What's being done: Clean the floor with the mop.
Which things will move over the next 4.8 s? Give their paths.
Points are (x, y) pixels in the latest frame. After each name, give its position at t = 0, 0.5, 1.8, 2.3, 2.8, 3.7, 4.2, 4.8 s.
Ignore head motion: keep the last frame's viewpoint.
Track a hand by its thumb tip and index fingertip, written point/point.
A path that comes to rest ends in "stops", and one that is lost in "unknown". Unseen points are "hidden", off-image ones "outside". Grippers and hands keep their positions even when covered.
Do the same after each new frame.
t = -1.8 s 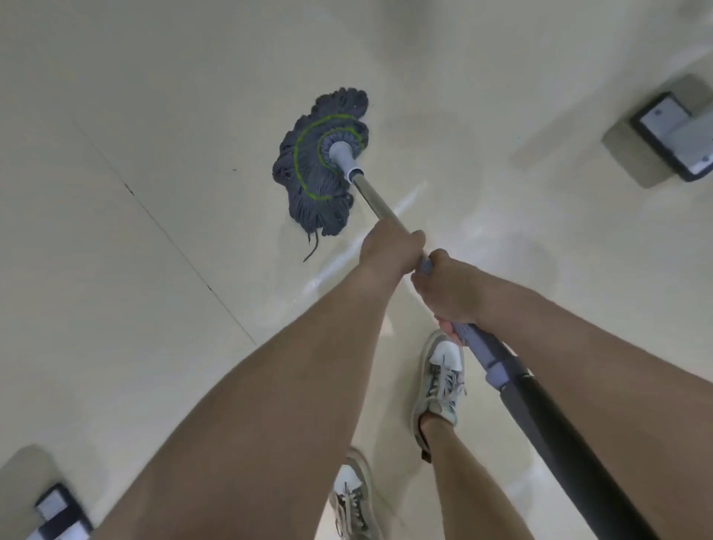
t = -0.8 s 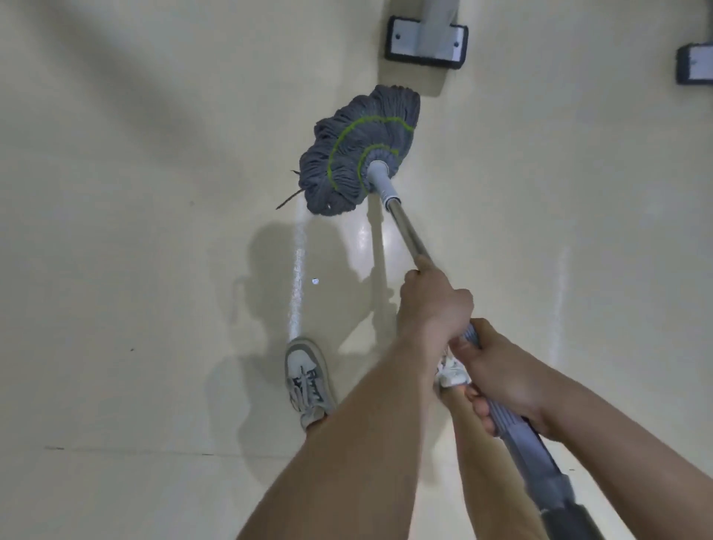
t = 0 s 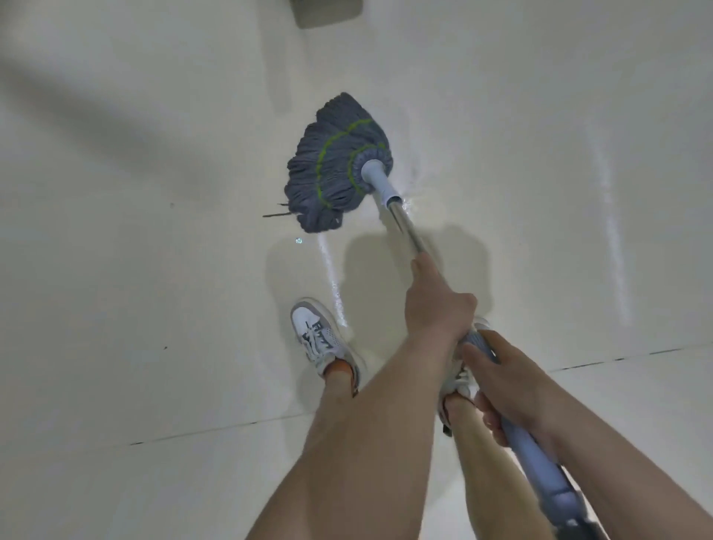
gray string mop with metal handle: (412, 237) (521, 273) (151, 446) (239, 367) (159, 509) (195, 538) (251, 481) outside
left hand: (465, 295)/(429, 258) (554, 331)/(516, 286) (194, 416)/(201, 421) unknown
right hand: (465, 345)/(458, 350) (554, 377)/(546, 374) (193, 445)/(209, 436) (301, 344)/(295, 328) (196, 507)/(200, 489) outside/(242, 539) (279, 528)/outside outside

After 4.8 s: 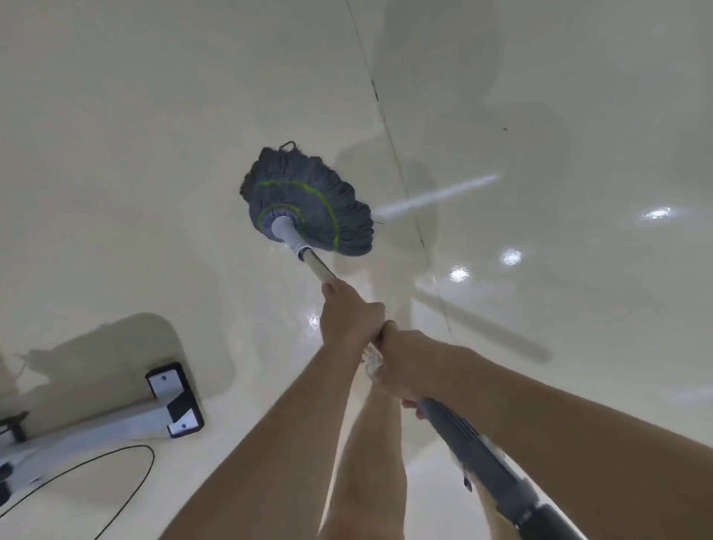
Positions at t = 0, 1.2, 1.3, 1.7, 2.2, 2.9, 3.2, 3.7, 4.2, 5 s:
gray string mop with metal handle: (322, 271) (627, 439) (643, 458) outside outside outside (467, 483) (363, 507) outside outside
left hand: (372, 304)/(338, 287) (626, 503)/(599, 448) (632, 524)/(611, 463) outside/(595, 534) outside (304, 528)/(327, 519) (430, 459)/(438, 448) (333, 472)/(341, 454) outside/(159, 530) outside
right hand: (394, 379)/(387, 353) outside outside outside outside outside (431, 462)/(433, 450) (319, 509)/(326, 493) outside outside

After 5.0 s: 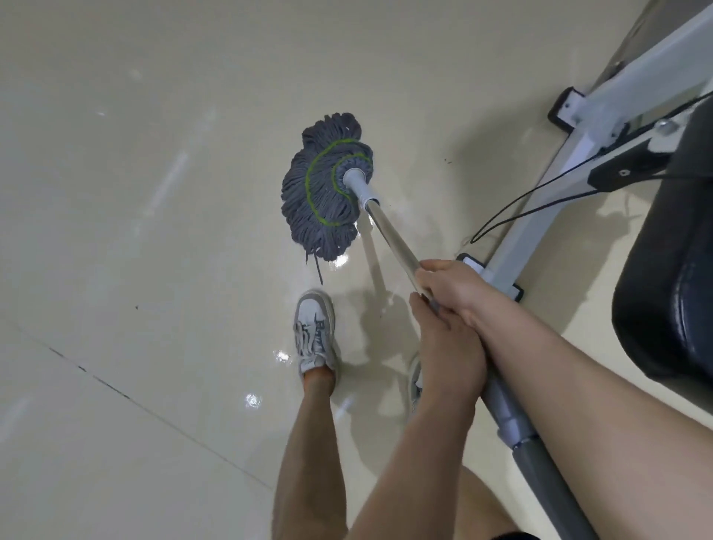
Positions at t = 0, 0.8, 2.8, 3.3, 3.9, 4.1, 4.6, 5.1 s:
gray string mop with metal handle: (399, 246) (421, 239) outside (543, 426) outside outside outside outside
left hand: (451, 300)/(430, 279) (423, 273)/(420, 273) outside (601, 418)/(566, 410) outside outside outside outside
right hand: (420, 273)/(404, 275) (442, 288)/(416, 279) outside (627, 467)/(637, 484) outside outside outside outside

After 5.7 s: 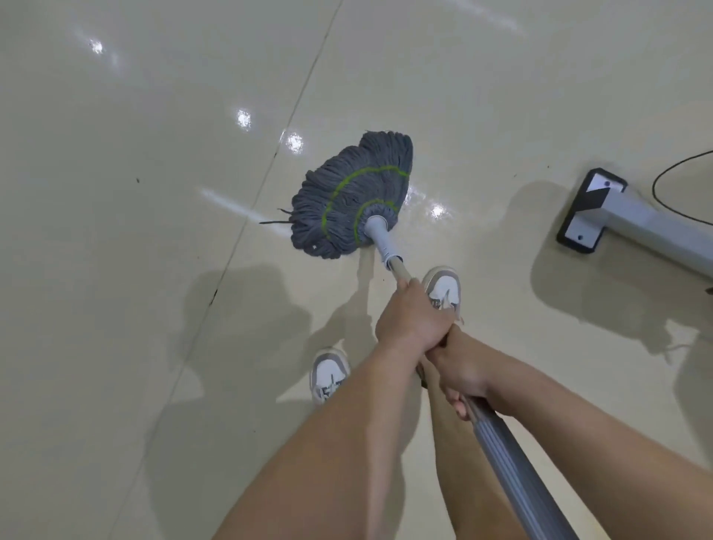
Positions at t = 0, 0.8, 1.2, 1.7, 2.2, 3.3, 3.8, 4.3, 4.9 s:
gray string mop with metal handle: (401, 274) (399, 372) (603, 430) (434, 413) (96, 434) (50, 474) outside outside outside
left hand: (444, 308)/(421, 296) (447, 379)/(429, 387) unknown
right hand: (449, 354)/(433, 372) (463, 420)/(459, 399) (655, 496)/(641, 508) (465, 501)/(460, 519) (127, 479)/(142, 487) (107, 515)/(122, 488) outside outside outside

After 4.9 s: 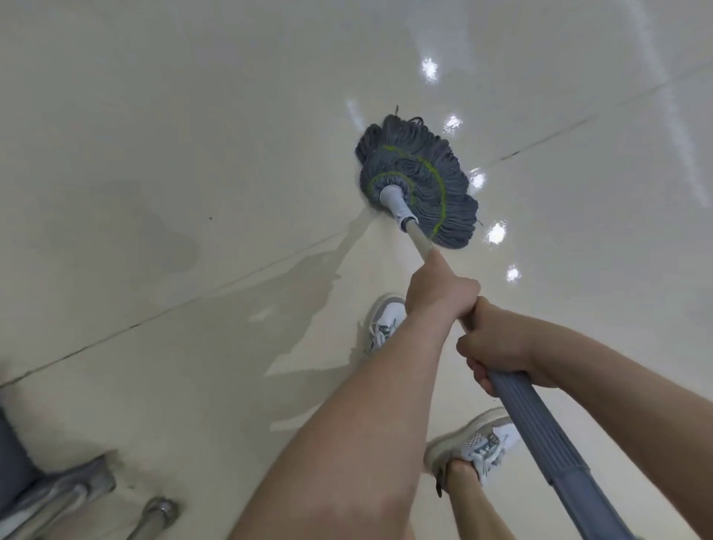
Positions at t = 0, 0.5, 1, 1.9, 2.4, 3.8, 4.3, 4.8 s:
gray string mop with metal handle: (423, 244) (223, 291) (247, 306) outside outside (211, 281) (442, 249) (263, 377)
left hand: (463, 285)/(438, 255) (272, 289)/(269, 295) (290, 302)/(289, 307) (27, 321)/(29, 326) (62, 287)/(53, 303) (272, 276)/(244, 278) (486, 288)/(446, 252) (301, 401)/(288, 386)
right hand: (471, 346)/(455, 325) (292, 334)/(292, 326) (289, 314)/(310, 338) (5, 357)/outside (18, 307)/(38, 316) (270, 296)/(281, 308) (494, 331)/(493, 349) (302, 463)/(301, 482)

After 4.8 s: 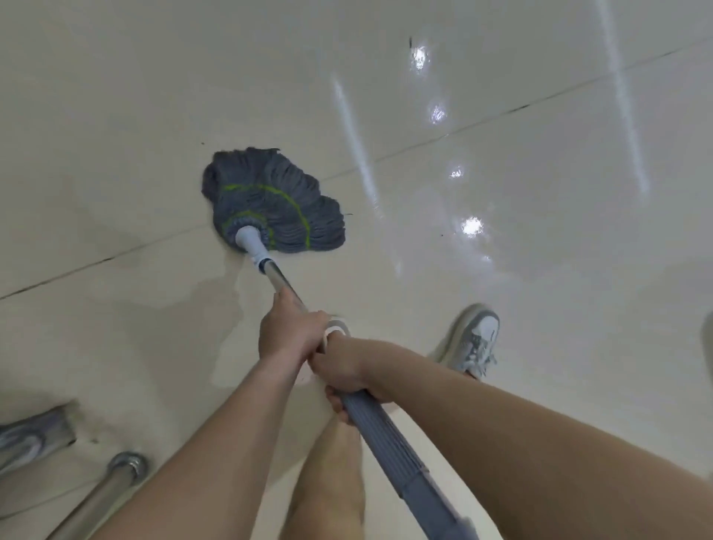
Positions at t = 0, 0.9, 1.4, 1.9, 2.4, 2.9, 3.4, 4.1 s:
gray string mop with metal handle: (280, 282) (645, 397) (710, 451) (631, 417) (688, 538) outside outside outside
left hand: (316, 315)/(299, 303) (662, 446)/(624, 395) (684, 488)/(664, 450) (613, 438)/(598, 435) outside outside outside outside
right hand: (323, 366)/(322, 384) (690, 495)/(691, 513) outside/(690, 532) (670, 509)/(645, 482) outside outside outside outside

